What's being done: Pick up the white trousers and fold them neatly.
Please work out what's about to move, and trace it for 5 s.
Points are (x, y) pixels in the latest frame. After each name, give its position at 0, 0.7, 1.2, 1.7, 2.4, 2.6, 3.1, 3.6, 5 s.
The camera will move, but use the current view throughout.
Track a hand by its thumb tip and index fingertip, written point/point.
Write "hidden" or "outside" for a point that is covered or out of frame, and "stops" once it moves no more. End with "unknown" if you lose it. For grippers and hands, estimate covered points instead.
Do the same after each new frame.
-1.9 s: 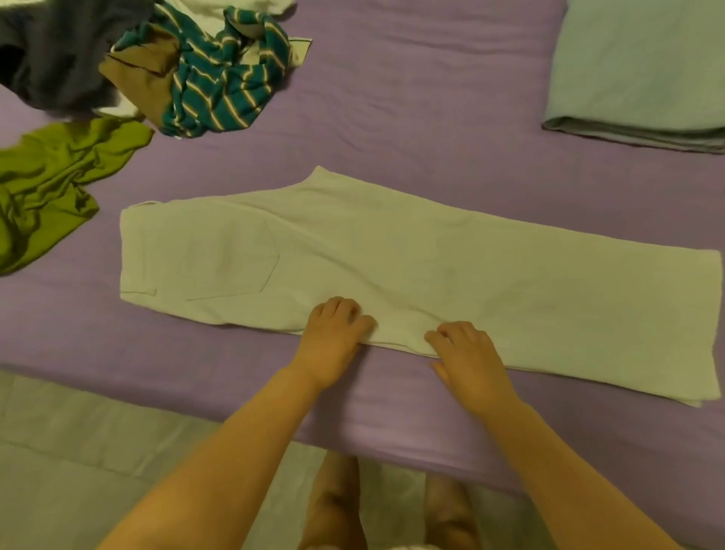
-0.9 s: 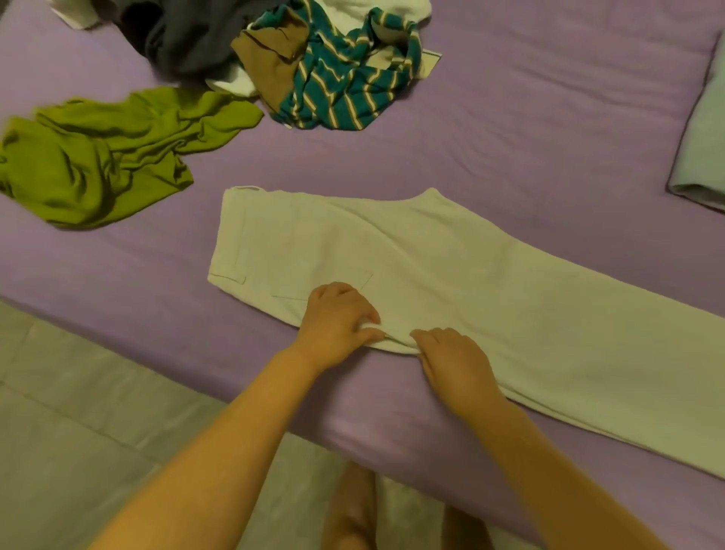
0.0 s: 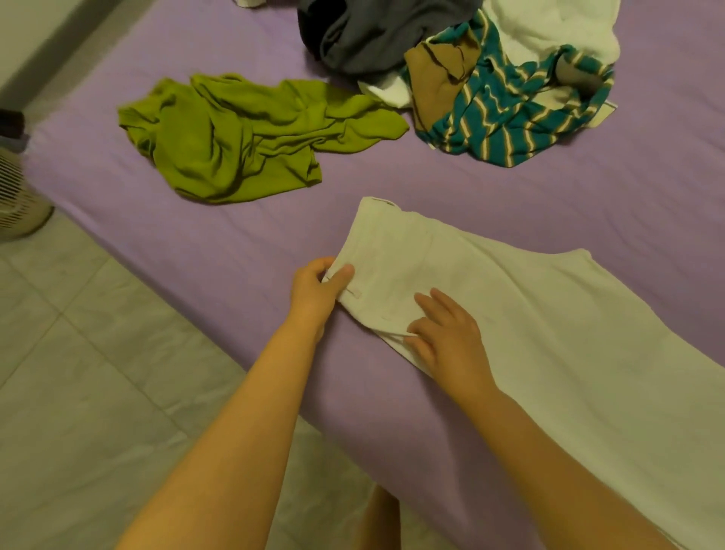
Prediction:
white trousers: (566, 363) (564, 363) (573, 354) (555, 355) (547, 345) (572, 345) (558, 343) (657, 371) outside
left hand: (350, 265)/(347, 261) (352, 270)/(351, 268) (332, 281)/(323, 253) (464, 279)/(448, 238) (464, 288)/(455, 236) (451, 279)/(440, 236) (395, 250)/(339, 217) (502, 229)/(518, 249) (630, 420)/(620, 361)
right hand: (410, 336)/(414, 337) (437, 302)/(431, 286) (458, 311)/(466, 270) (582, 253)/(586, 247) (586, 243)/(580, 238) (458, 300)/(475, 269) (418, 301)/(435, 287) (485, 257)/(515, 221) (722, 450)/outside

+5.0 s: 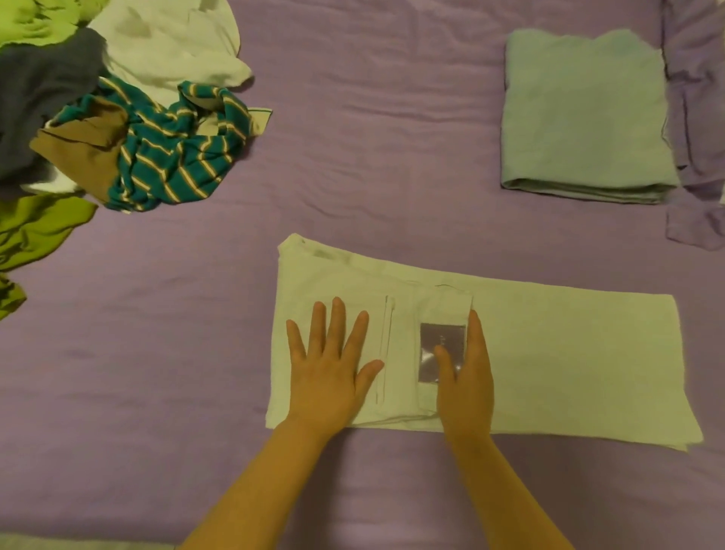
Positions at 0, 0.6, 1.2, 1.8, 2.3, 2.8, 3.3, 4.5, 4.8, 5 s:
white trousers: (476, 357) (482, 354) (527, 397) (683, 372) (629, 370) (613, 368) (611, 363) (666, 78) (619, 89) (602, 96)
left hand: (376, 358)/(356, 313) (353, 338)/(313, 299) (342, 286)/(378, 277) (576, 333)/(569, 299) (581, 364)/(566, 316) (504, 312)/(485, 314) (519, 324)/(489, 320) (565, 72)/(562, 61) (542, 90)/(521, 85) (529, 105)/(507, 105)
right hand: (440, 342)/(471, 311) (405, 349)/(428, 311) (332, 332)/(350, 270) (706, 361)/outside (655, 373)/(669, 332) (634, 360)/(676, 328) (639, 357)/(684, 329) outside (678, 106)/(682, 89) (650, 119)/(672, 96)

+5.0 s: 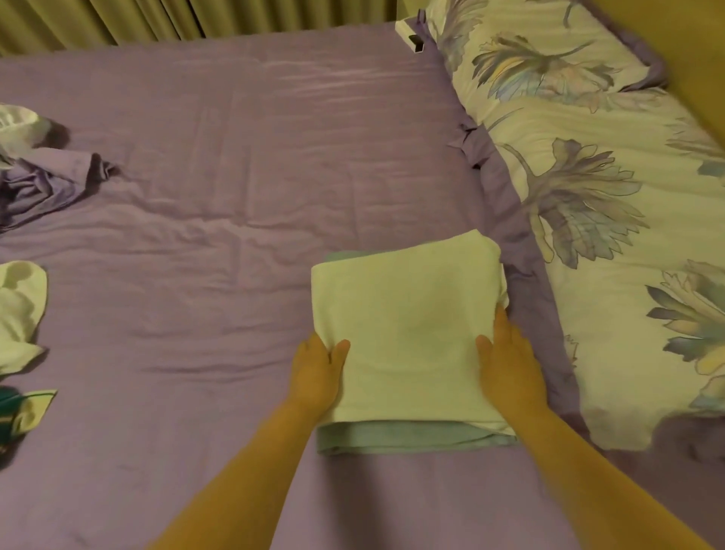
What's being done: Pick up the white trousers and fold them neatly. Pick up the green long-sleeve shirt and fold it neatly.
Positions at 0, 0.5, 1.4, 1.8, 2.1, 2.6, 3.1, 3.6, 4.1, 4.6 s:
white trousers: (408, 335) (410, 338) (398, 353) stops
left hand: (343, 339)/(331, 332) (325, 397)/(322, 432) unknown
right hand: (481, 336)/(500, 304) (498, 383)/(517, 353) unknown

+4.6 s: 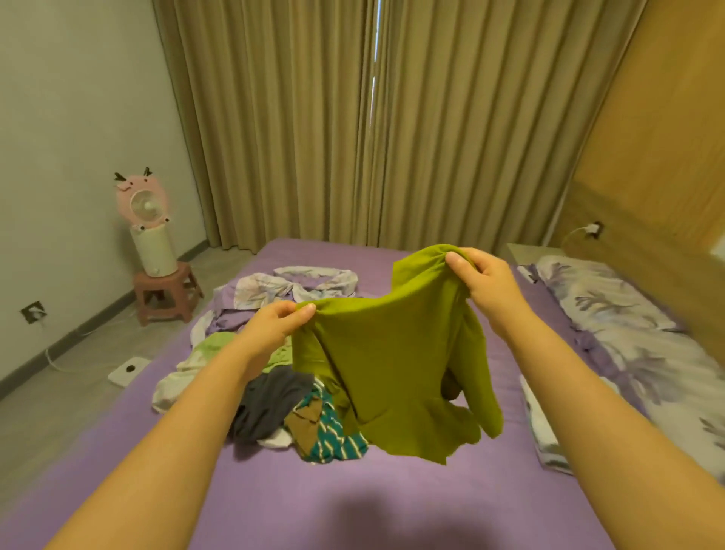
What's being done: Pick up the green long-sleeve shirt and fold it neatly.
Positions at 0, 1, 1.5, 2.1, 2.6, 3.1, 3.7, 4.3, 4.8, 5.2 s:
olive green long-sleeve shirt: (397, 363) (476, 383) (486, 381) (578, 399) (623, 411) (582, 422) (591, 413) (578, 425) (580, 408) (563, 407)
left hand: (316, 306)/(314, 321) (451, 270)/(456, 265) (518, 279)/(534, 254) (542, 357)/(541, 346) (639, 275)/(642, 284) (607, 277)/(585, 291) (641, 252)/(649, 251) (609, 264)/(597, 268) (620, 267)/(609, 283) (600, 256)/(609, 268)
right hand: (448, 254)/(439, 257) (553, 283)/(561, 260) (528, 293)/(525, 289) (664, 294)/(657, 302) (695, 287)/(683, 287) (656, 293)/(658, 295) (650, 285)/(641, 280) (643, 282)/(642, 286) (661, 262)/(662, 270) (648, 263)/(642, 272)

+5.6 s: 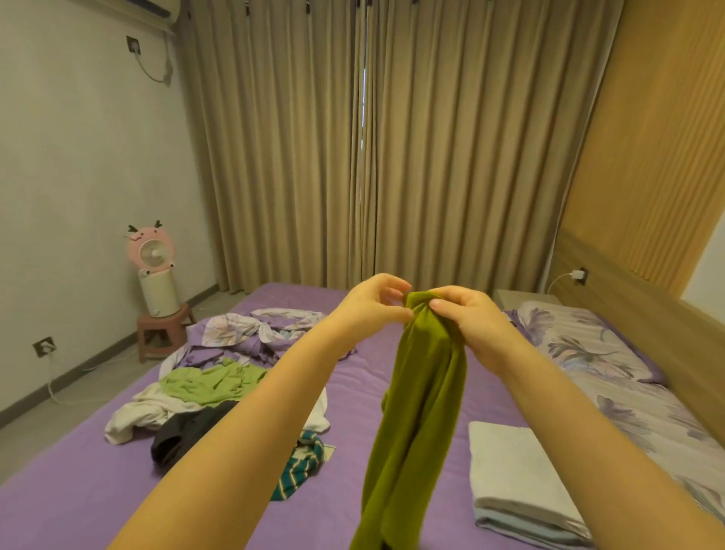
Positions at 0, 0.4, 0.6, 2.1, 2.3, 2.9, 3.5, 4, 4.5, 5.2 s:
olive green long-sleeve shirt: (417, 420) (435, 419) (423, 436) (381, 434) (355, 443) (249, 529) (262, 538) outside outside outside
left hand: (411, 310)/(413, 292) (411, 364)/(413, 358) (407, 352)/(409, 358) (282, 300)/(290, 299) (272, 303)/(271, 313) (214, 375)/(202, 372) (217, 385)/(208, 397) (282, 493)/(276, 495) (308, 506)/(303, 510) (330, 480)/(325, 473)
right hand: (430, 305)/(415, 299) (465, 281)/(452, 281) (446, 321)/(448, 324) (489, 308)/(480, 309) (474, 320)/(470, 321) (429, 394)/(420, 387) (464, 426)/(450, 411) (408, 546)/(412, 544) (420, 536)/(421, 539) (418, 516)/(420, 504)

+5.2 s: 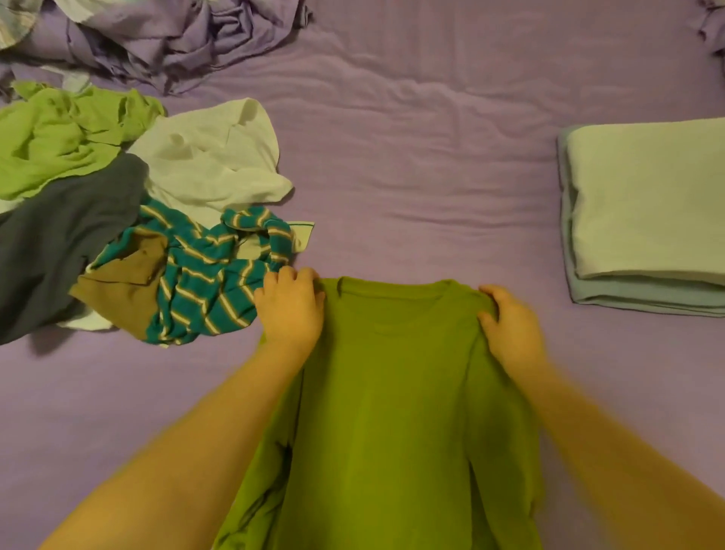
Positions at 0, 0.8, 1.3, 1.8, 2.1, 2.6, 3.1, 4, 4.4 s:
olive green long-sleeve shirt: (385, 431) (421, 418) (428, 420) (431, 424) (453, 426) (454, 435) (406, 419) (414, 430) (409, 434)
left hand: (318, 288)/(306, 277) (493, 280)/(492, 275) (524, 319)/(529, 315) (528, 327)/(528, 321) (556, 298)/(555, 296) (570, 373)/(555, 308) (588, 409)/(572, 345) (593, 434)/(577, 347) (590, 433)/(578, 353)
right hand: (480, 313)/(480, 291) (563, 357)/(554, 347) (538, 411)/(545, 413) (577, 437)/(583, 415) (646, 408)/(680, 419) (673, 426)/(696, 427) (675, 424)/(686, 398) (659, 422)/(708, 407) (688, 440)/(701, 411)

